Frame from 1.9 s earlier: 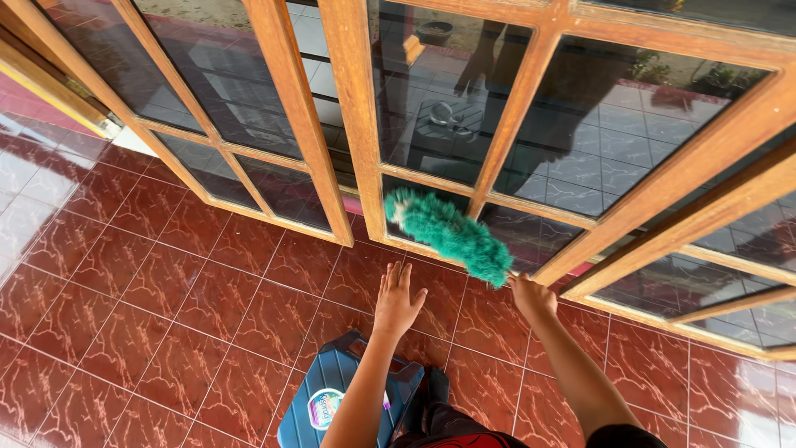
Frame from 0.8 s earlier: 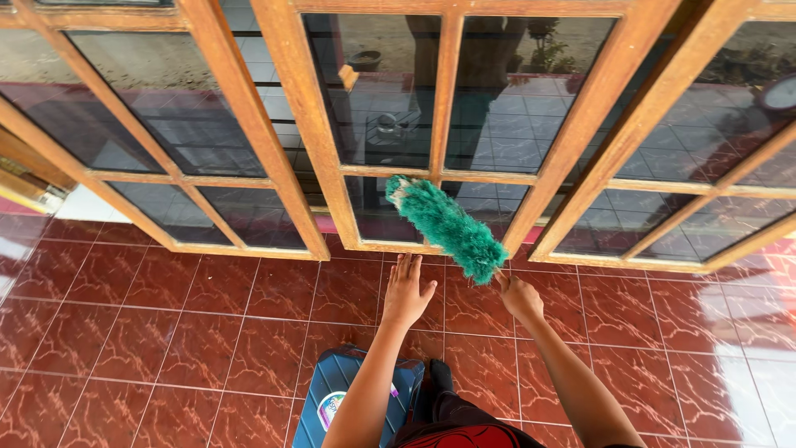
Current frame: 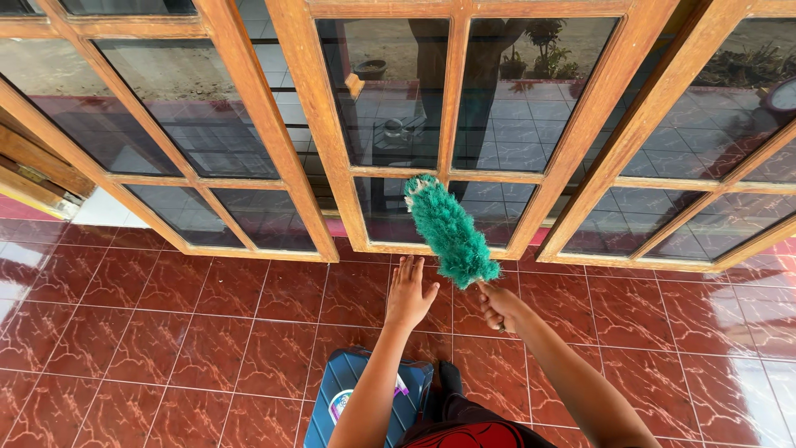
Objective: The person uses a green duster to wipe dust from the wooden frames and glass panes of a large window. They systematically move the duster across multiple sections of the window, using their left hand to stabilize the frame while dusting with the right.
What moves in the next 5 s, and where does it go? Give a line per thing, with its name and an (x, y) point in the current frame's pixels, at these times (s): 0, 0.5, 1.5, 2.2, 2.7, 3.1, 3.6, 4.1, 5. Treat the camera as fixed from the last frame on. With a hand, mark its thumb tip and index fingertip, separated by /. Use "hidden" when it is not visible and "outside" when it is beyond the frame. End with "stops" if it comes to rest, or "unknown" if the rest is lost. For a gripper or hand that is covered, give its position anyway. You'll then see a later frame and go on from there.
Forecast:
green fluffy duster with wooden handle: (453, 235) (458, 233) (455, 227) (432, 230) (430, 249) (419, 260) (360, 254) (398, 247) (367, 273)
left hand: (437, 283)/(419, 257) (436, 284)/(419, 256) (439, 283)/(421, 257) (422, 284)/(403, 260) (402, 282)/(383, 262) (382, 287)/(361, 271) (363, 302)/(339, 288) (382, 284)/(358, 270) (373, 294)/(351, 282)
right hand: (484, 280)/(487, 300) (493, 281)/(498, 297) (490, 272)/(487, 280) (457, 253)/(448, 250) (443, 265)/(439, 263) (421, 283)/(420, 287) (371, 274)/(379, 279) (427, 260)/(435, 262) (405, 284)/(410, 287)

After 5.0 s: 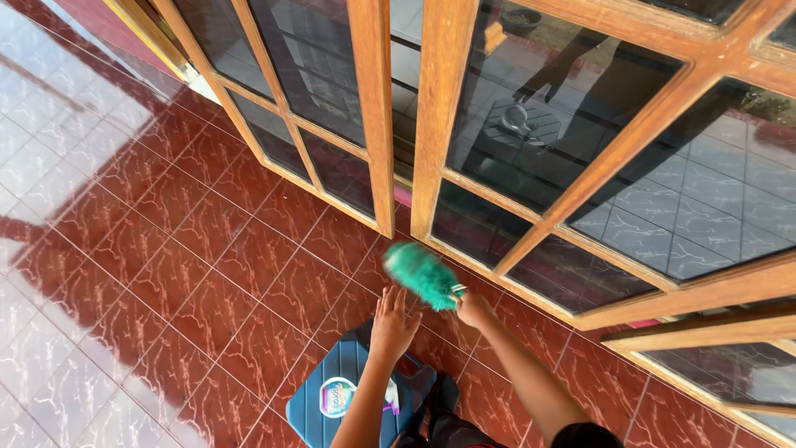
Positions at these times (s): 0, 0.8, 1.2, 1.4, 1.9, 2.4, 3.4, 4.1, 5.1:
green fluffy duster with wooden handle: (423, 275) (442, 262) (438, 274) (459, 269) (509, 308) (643, 418) outside outside outside
left hand: (418, 313)/(402, 288) (413, 320)/(396, 294) (420, 320)/(405, 292) (426, 322)/(412, 293) (448, 336)/(438, 302) (490, 367)/(488, 327) outside/(650, 446) outside outside
right hand: (456, 308)/(460, 313) (458, 287)/(465, 291) (466, 310)/(468, 321) (486, 301)/(480, 308) (530, 338)/(527, 337) (616, 436)/(607, 443) outside outside outside

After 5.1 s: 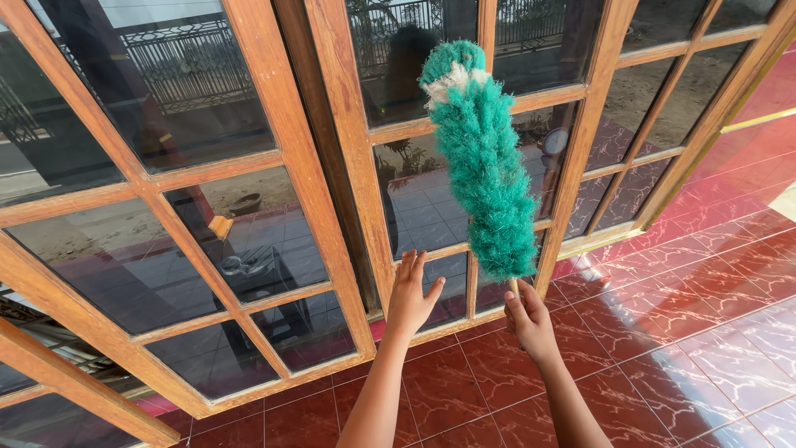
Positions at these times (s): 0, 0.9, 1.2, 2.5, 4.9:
green fluffy duster with wooden handle: (484, 172) (467, 90) (491, 39) outside hidden
left hand: (444, 278)/(422, 251) (444, 203)/(417, 176) (443, 168)/(415, 141) (373, 95)/(344, 65) (354, 84)/(325, 52)
right hand: (511, 295)/(506, 282) (512, 216)/(505, 208) (531, 173)/(526, 166) outside unknown

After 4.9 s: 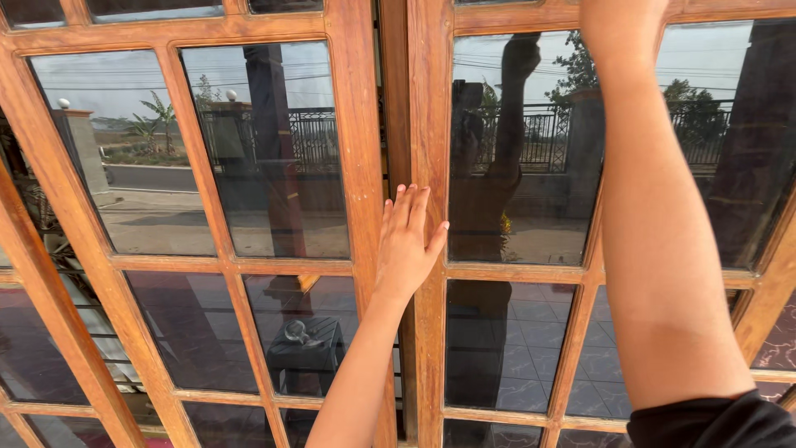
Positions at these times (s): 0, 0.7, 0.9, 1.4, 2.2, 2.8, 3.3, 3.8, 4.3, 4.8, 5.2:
green fluffy duster with wooden handle: hidden hidden hidden (598, 42) (528, 101) (543, 83) (545, 128) (542, 92) (603, 110) (582, 146) (534, 144)
left hand: (444, 224)/(423, 188) (450, 241)/(429, 204) (468, 247)/(448, 208) (489, 259)/(470, 219) (466, 242)/(445, 203) (486, 242)/(464, 200) (509, 263)/(488, 220) (494, 264)/(473, 223) (505, 273)/(484, 231) (489, 273)/(469, 233) (512, 278)/(493, 236)

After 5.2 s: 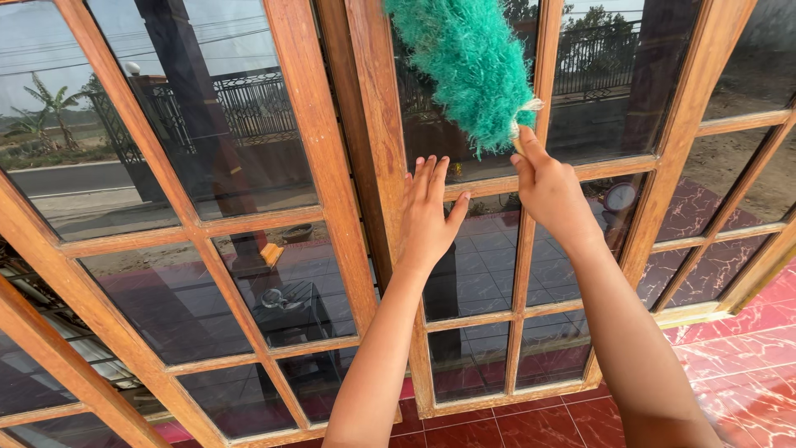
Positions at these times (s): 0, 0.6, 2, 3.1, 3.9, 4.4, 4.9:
green fluffy duster with wooden handle: (466, 62) (505, 61) (524, 23) (469, 37) (459, 69) (518, 60) (634, 37)
left hand: (467, 194)/(445, 159) (438, 203)/(414, 171) (442, 193)/(417, 162) (430, 200)/(406, 171) (436, 202)/(413, 172) (442, 205)/(418, 173) (464, 197)/(440, 167)
right hand: (517, 159)/(523, 128) (538, 156)/(549, 132) (546, 81)/(556, 55) (482, 110)/(499, 70) (492, 162)/(502, 119) (549, 139)/(562, 104) (603, 148)/(610, 136)

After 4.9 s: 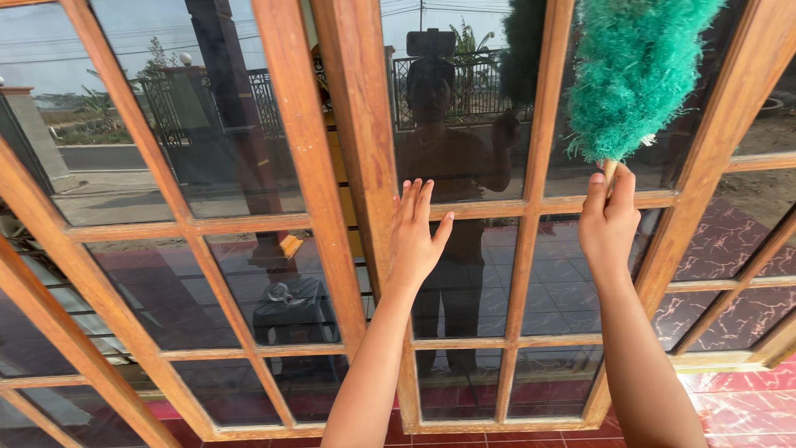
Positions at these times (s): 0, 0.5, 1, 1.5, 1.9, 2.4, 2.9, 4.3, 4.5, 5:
green fluffy duster with wooden handle: (634, 65) (640, 61) (593, 77) (553, 97) (533, 104) (542, 87) outside outside outside hidden
left hand: (450, 213)/(429, 181) (517, 210)/(497, 177) (559, 168)/(537, 128) (542, 182)/(533, 149) (525, 190)/(508, 162) (527, 180)/(513, 150) (501, 126)/(485, 92) (461, 117)/(447, 90) (461, 112)/(447, 84) (465, 63)/(444, 34)
right hand: (596, 176)/(606, 165) (636, 182)/(652, 166) (577, 188)/(580, 175) (547, 192)/(547, 176) (528, 206)/(548, 175) (542, 194)/(559, 166) (607, 98)/(621, 70) outside outside outside

